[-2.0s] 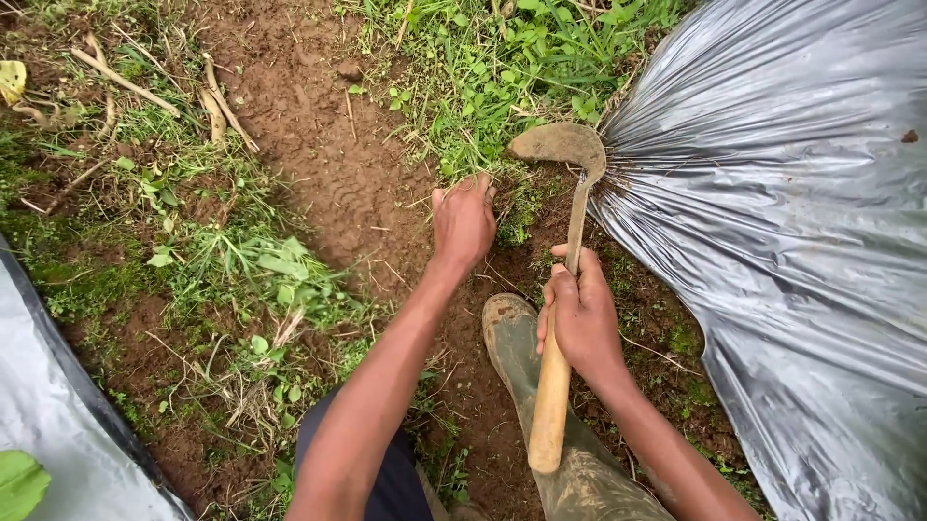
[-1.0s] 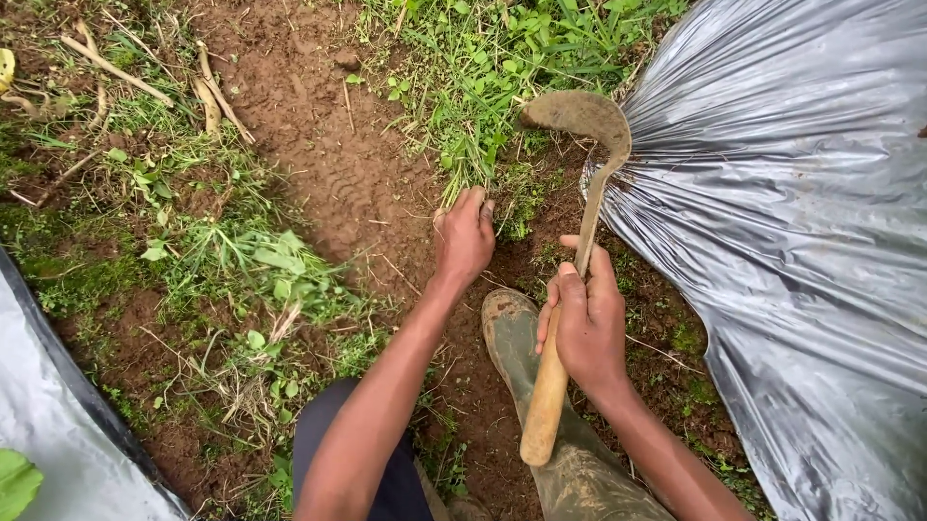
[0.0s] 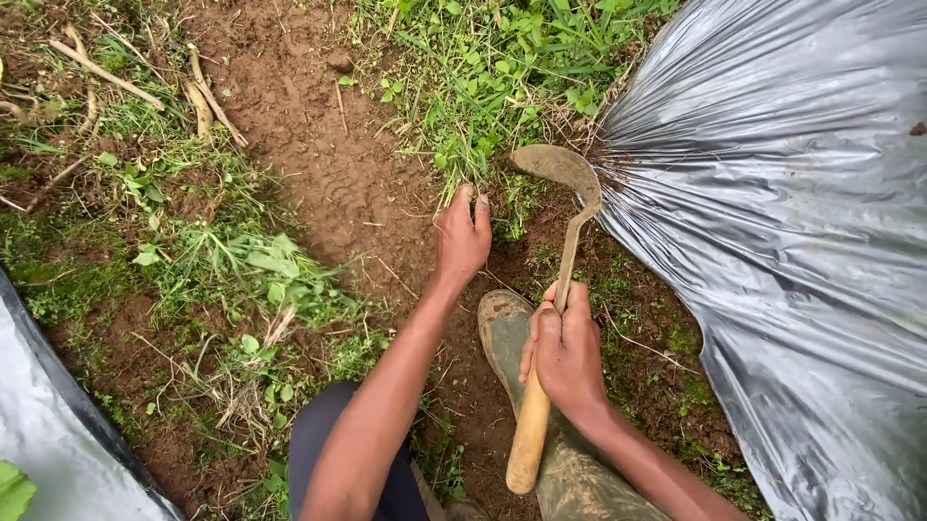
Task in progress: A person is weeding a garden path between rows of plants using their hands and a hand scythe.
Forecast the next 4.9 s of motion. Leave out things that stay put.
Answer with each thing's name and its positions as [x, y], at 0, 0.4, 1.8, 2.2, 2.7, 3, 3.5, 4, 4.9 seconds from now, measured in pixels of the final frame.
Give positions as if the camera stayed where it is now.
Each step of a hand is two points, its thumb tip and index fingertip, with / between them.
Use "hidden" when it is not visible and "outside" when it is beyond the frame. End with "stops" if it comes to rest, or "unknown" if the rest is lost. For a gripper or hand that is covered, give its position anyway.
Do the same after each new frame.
curved sickle with wooden handle: [566, 266] [566, 273] [577, 271] [607, 252] [810, 214] [813, 202] [811, 203] [815, 205] [817, 208]
small tuft of thin grass: [461, 174] [461, 176] [456, 191] [446, 199] [382, 238] [369, 263] stops
left hand: [483, 205]/[481, 199] [483, 206]/[480, 197] [473, 219]/[471, 210] [445, 230]/[440, 220] [384, 258]/[386, 275] [465, 241]/[437, 227] [505, 216]/[506, 226] [538, 185]/[503, 185] [474, 196]/[479, 197]
right hand: [549, 311]/[541, 301] [549, 312]/[541, 305] [551, 312]/[544, 304] [584, 285]/[574, 272] [768, 250]/[764, 231] [765, 247]/[763, 230] [761, 251]/[759, 232] stops

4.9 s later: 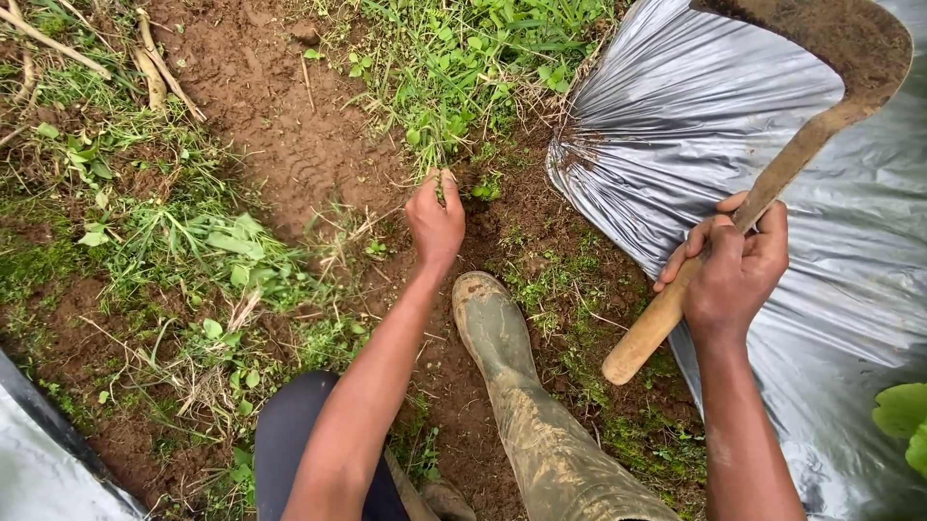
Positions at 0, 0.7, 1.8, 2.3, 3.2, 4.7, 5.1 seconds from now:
curved sickle with wooden handle: [772, 181] [753, 204] [741, 204] [617, 173] [481, 169] [489, 207] [474, 245]
bunch of long-stemmed green weeds: hidden hidden hidden [413, 116] [419, 129] [422, 167] [413, 178]
left hand: [447, 176]/[452, 178] [390, 246]/[389, 212] [272, 281]/[223, 237] [461, 154]/[443, 114] [420, 152]/[426, 160] [428, 203]/[421, 177] [415, 196]/[411, 175]
right hand: [723, 229]/[721, 210] [719, 235]/[721, 217] [709, 226]/[711, 215] [585, 217]/[579, 189] [475, 200]/[466, 179] [484, 231]/[471, 220] [471, 269]/[460, 263]

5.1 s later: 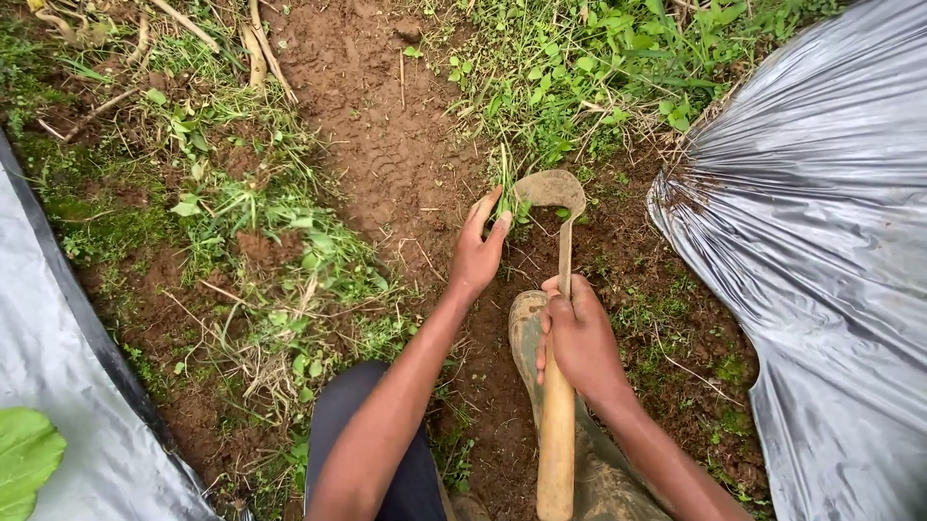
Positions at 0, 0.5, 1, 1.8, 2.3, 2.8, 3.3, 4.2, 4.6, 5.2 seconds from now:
curved sickle with wooden handle: [565, 275] [577, 263] [574, 247] [561, 219] [577, 243] [693, 214] [908, 252] [809, 278] [919, 225] [925, 236]
bunch of long-stemmed green weeds: [508, 195] [509, 203] [509, 211] [507, 215] [514, 212] [520, 219] [523, 203] [276, 279] [282, 240] [282, 240]
left hand: [506, 213]/[500, 190] [511, 217]/[497, 202] [512, 228]/[501, 217] [514, 237]/[497, 213] [514, 229]/[497, 195] [509, 239]/[499, 186] [491, 228]/[528, 186] [282, 327]/[264, 259] [317, 294]/[292, 323] [346, 313]/[347, 269]
right hand: [559, 299]/[545, 290] [567, 289]/[555, 277] [565, 274]/[555, 259] [558, 243]/[548, 228] [570, 266]/[561, 259] [675, 252]/[659, 226] [882, 261]/[877, 237] [843, 245]/[807, 250] [864, 264]/[860, 240] [860, 267]/[869, 247]

